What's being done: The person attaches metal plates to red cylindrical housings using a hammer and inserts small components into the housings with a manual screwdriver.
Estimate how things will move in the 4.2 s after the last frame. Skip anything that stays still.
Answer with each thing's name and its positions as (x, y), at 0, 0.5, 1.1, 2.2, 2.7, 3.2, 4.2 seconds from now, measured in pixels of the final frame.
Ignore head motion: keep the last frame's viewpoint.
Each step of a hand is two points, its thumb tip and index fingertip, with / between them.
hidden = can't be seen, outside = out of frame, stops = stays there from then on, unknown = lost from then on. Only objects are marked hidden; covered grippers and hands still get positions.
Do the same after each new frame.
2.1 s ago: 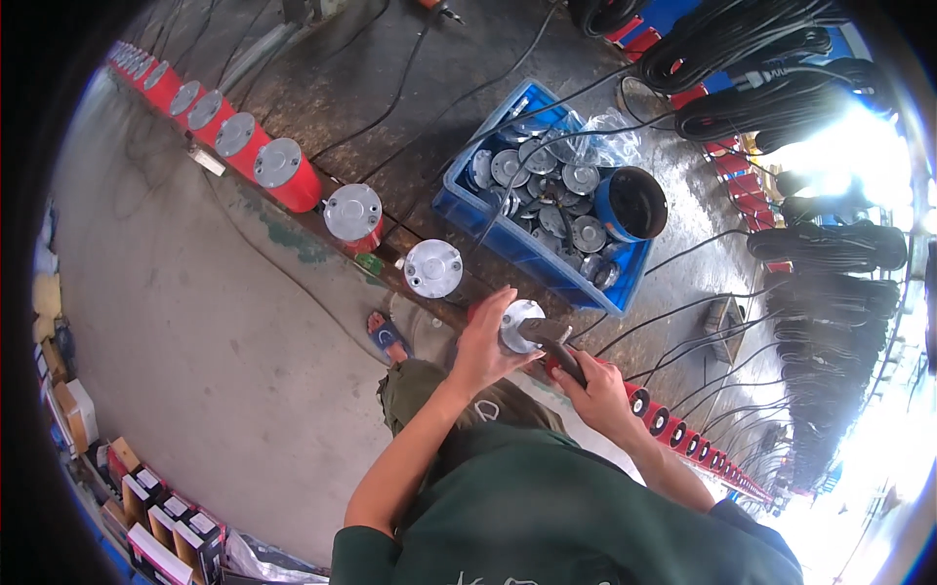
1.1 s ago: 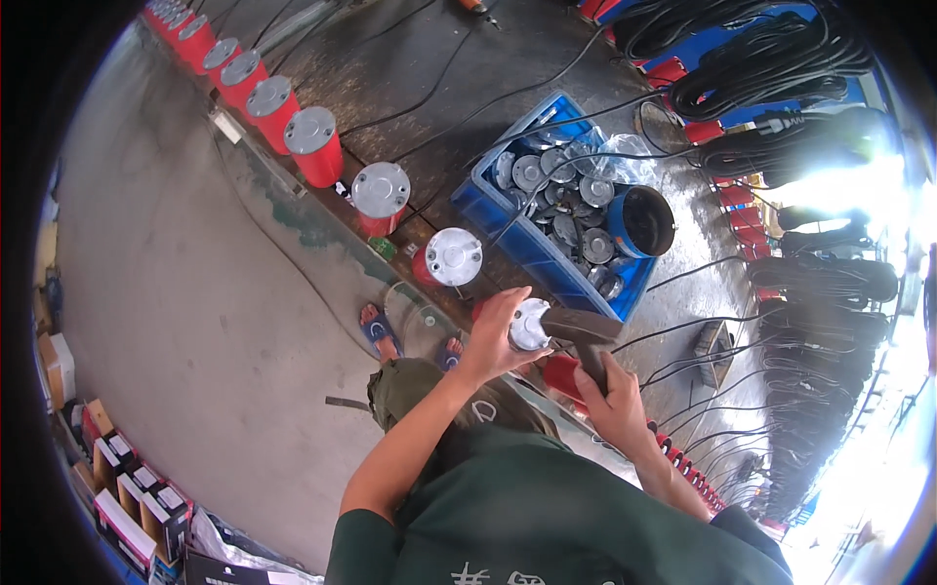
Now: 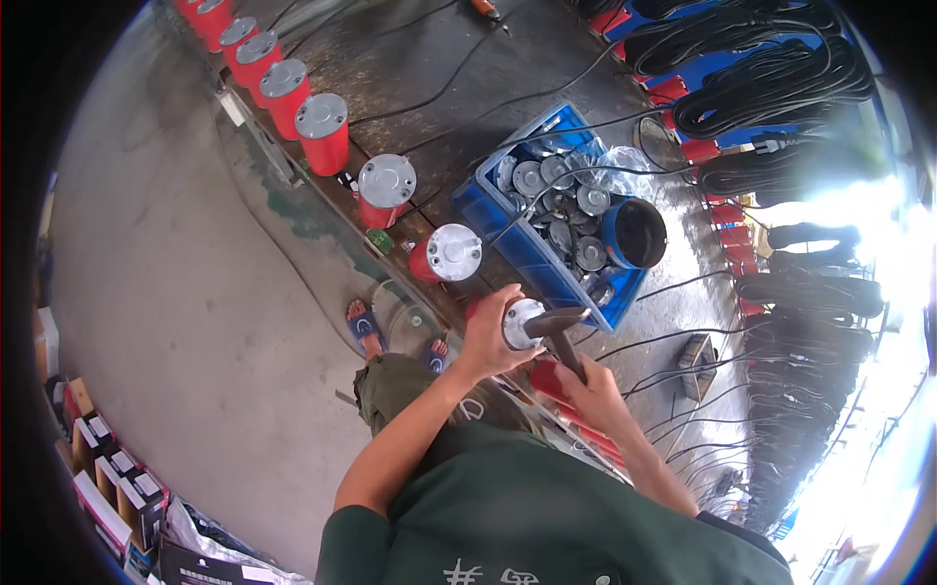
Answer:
hammer with wooden handle: (559, 333) (564, 273) (530, 193) (622, 306) stops
green-handled pliers: hidden hidden hidden (560, 352) (562, 379) (555, 350) hidden
round metal plate: (524, 323) (526, 324) (524, 326) (523, 315) (520, 317) (520, 315) (561, 337)
left hand: (536, 349)/(517, 286) (531, 347)/(513, 288) (503, 317)/(503, 300) (528, 364)/(534, 308) (529, 360)/(536, 308) (530, 359)/(536, 306) (667, 317)/(665, 267)
right hand: (557, 373)/(561, 377) (564, 309)/(566, 324) (565, 224)/(572, 234) (598, 366)/(589, 342) (576, 427)/(567, 413) (554, 356)/(555, 370) (659, 354)/(681, 360)

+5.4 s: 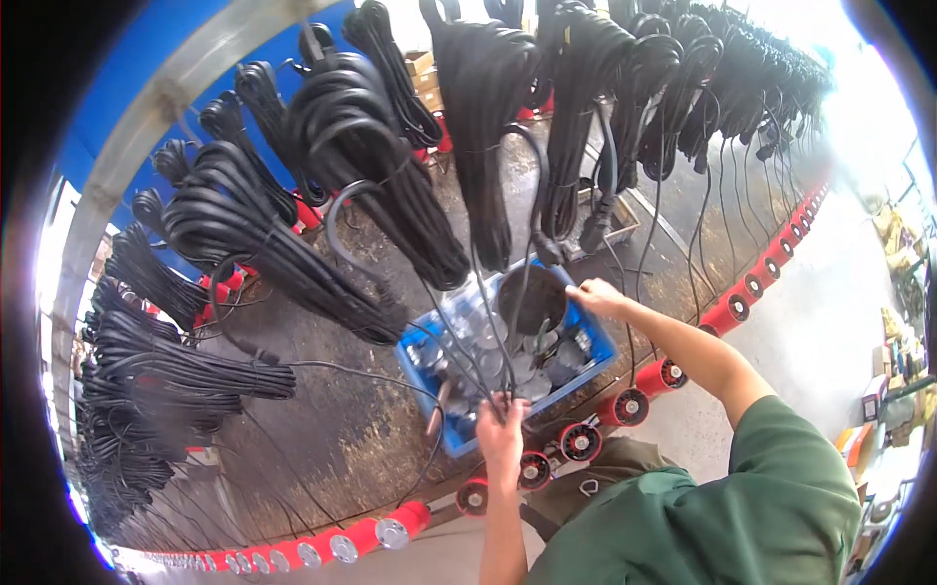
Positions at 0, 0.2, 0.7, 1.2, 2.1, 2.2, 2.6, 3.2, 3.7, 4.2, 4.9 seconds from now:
blue crate of metal plates: (505, 355) (534, 332) (527, 336) stops
round metal plate: hidden hidden hidden (561, 386) (603, 392) (596, 399) (559, 432) (558, 468) (511, 542) (482, 543) (479, 537)
left hand: (515, 401)/(507, 399) (532, 402)/(515, 394) (539, 375)/(536, 366) (577, 396)/(563, 379) (584, 397)/(578, 366) (599, 408)/(571, 371) (581, 444)/(521, 425) (557, 486)/(523, 460) (509, 553)/(486, 540) (481, 548)/(462, 536) (474, 542)/(460, 526)
right hand: (563, 292)/(578, 295) (591, 277)/(594, 266) (562, 300)/(558, 295) (556, 295)/(554, 293) (604, 374)/(592, 371) (597, 377)/(585, 373) (587, 424)/(587, 410) (575, 301)/(576, 292) (545, 402)/(539, 399) (495, 493)/(475, 490) (493, 497)/(468, 491)

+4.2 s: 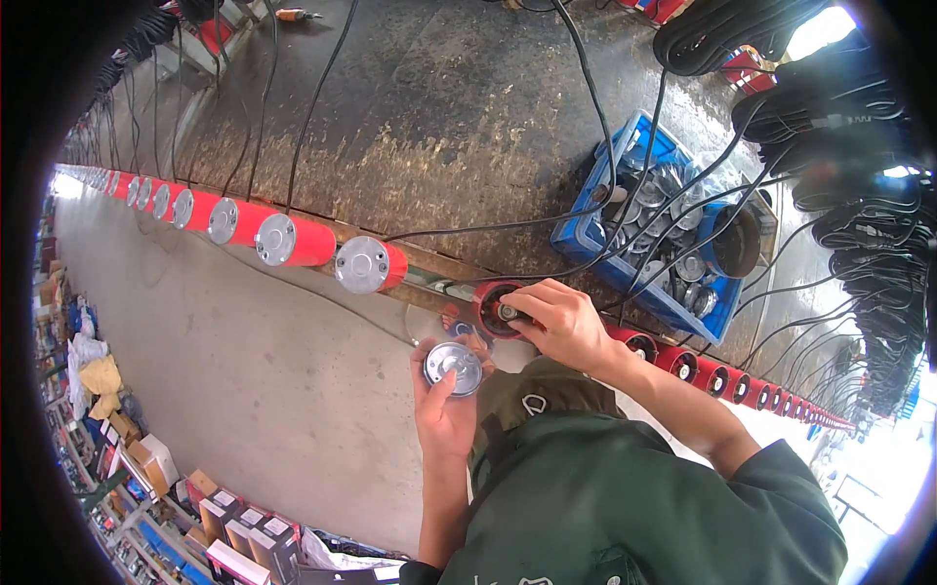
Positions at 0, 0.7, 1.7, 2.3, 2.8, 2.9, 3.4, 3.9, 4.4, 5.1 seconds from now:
hammer with wooden handle: (612, 195) (612, 195) (612, 195) (612, 195) (612, 195) (612, 195) (612, 195) (606, 193) (596, 221) (549, 314)
round metal plate: (452, 369) (464, 359) (505, 315) (509, 315) (508, 315) (510, 314) (511, 313) (507, 307) (508, 306) (515, 302)
left hand: (451, 374)/(432, 339) (457, 362)/(448, 327) (530, 347)/(475, 284) (529, 339)/(487, 286) (526, 338)/(493, 289) (526, 337)/(496, 290) (525, 334)/(495, 290) (526, 331)/(491, 283) (540, 327)/(489, 277) (543, 320)/(495, 275)
right hand: (519, 324)/(508, 302) (514, 327)/(505, 296) (527, 319)/(523, 293) (545, 320)/(533, 293) (541, 320)/(530, 298) (541, 317)/(530, 297) (584, 240)/(577, 231) (597, 167)/(607, 180) (599, 227)/(608, 252) (566, 344)/(576, 330)

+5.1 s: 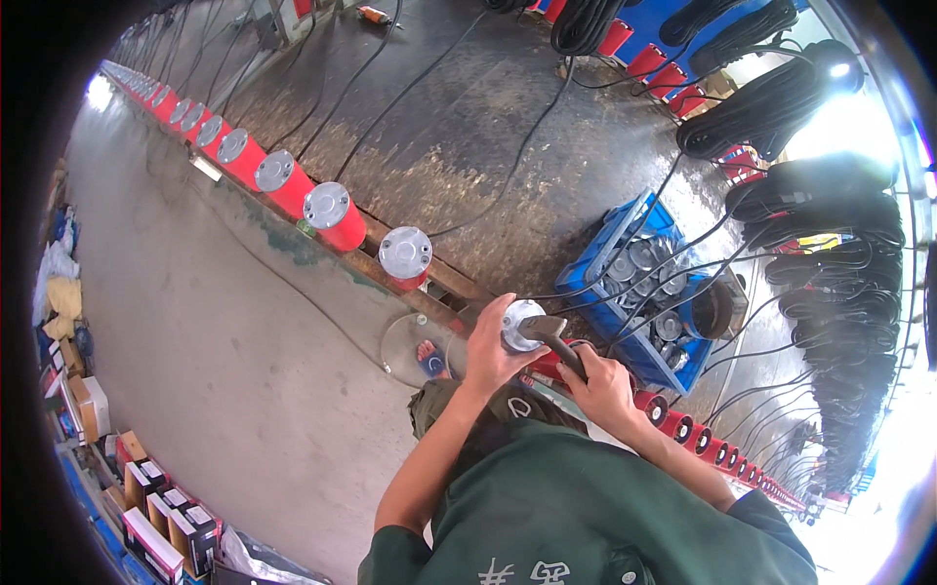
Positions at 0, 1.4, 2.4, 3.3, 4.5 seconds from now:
hammer with wooden handle: (553, 338) (555, 329) (549, 327) (572, 336) (565, 319)
right hand: (561, 369)/(572, 358) (567, 362)/(575, 350) (565, 363)/(574, 349) (577, 364)/(583, 347) (580, 360)/(590, 353)

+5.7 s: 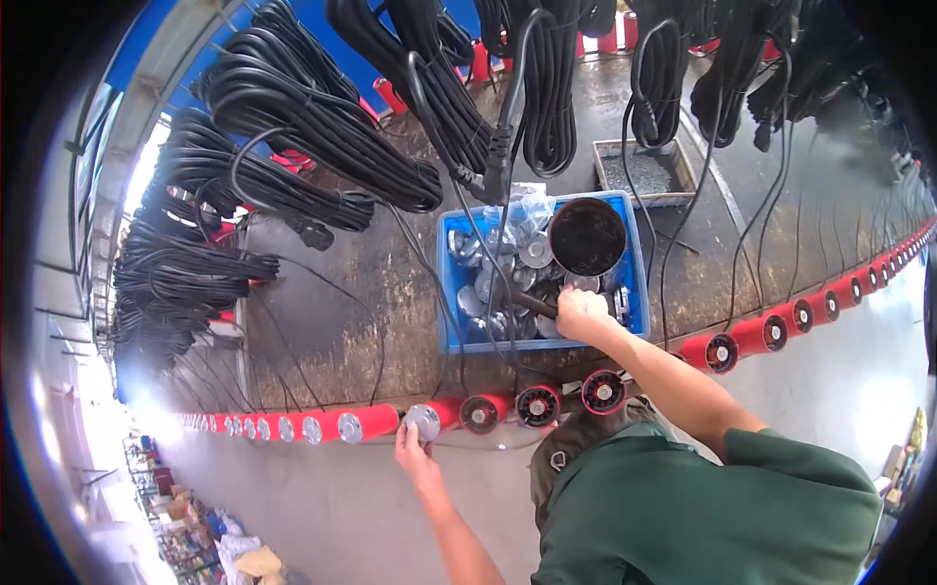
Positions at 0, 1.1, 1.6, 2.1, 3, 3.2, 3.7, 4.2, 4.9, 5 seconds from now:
hammer with wooden handle: (530, 303) (511, 286) stops
green-handled pliers: hidden (625, 318) (475, 378) (465, 376) hidden hidden hidden hidden hidden hidden
round metal plate: (422, 424) (439, 415) (434, 417) (431, 418) (422, 422) stops
round metal plate: hidden hidden hidden hidden hidden hidden hidden (532, 315) (580, 347) (593, 354)
left hand: (410, 423)/(408, 418) (458, 405)/(439, 393) (476, 410)/(427, 398) (471, 411)/(425, 397) (570, 320)/(564, 308) (554, 324)/(548, 315) (555, 340)/(537, 312) (553, 321)/(521, 299) (579, 365)/(556, 318) (575, 379)/(574, 325)
right hand: (564, 317)/(570, 300) (626, 289)/(639, 272) (494, 367)/(463, 367) (478, 382)/(460, 369) (609, 276)/(618, 260) (598, 230)/(590, 218) (579, 242)/(579, 240) (581, 233)/(584, 226) (610, 299)/(601, 292) (608, 342)/(600, 331)

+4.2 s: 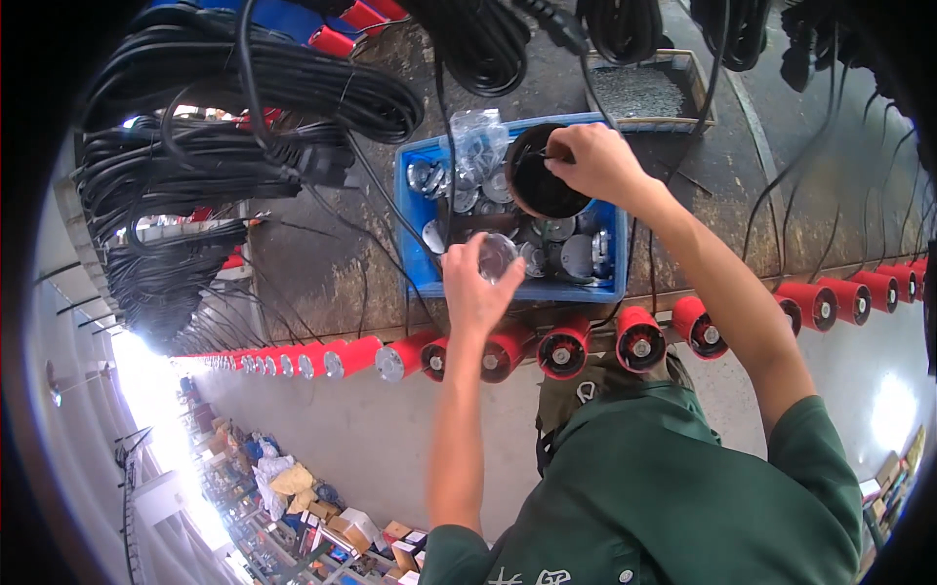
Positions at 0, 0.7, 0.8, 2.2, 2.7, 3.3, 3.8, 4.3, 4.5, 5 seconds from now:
round metal plate: (495, 257) (527, 311) (537, 324) (443, 384) (435, 385) (430, 412) (434, 404) (428, 408) stops
left hand: (519, 265)/(485, 238) (517, 337)/(507, 272) (502, 360)/(524, 283) (457, 414)/(425, 353) (445, 402)/(411, 362) (420, 422)/(416, 392) (429, 405)/(423, 383) (421, 408)/(419, 387) (422, 405)/(420, 384) (404, 407)/(410, 383)
right hand: (551, 164)/(557, 156) (555, 265)/(550, 252) (550, 317)/(541, 302) (465, 353)/(463, 333) (514, 249)/(522, 237) (603, 164)/(603, 138) (473, 353)/(467, 343) (460, 370)/(441, 352) (462, 369)/(444, 353) (447, 382)/(429, 359)

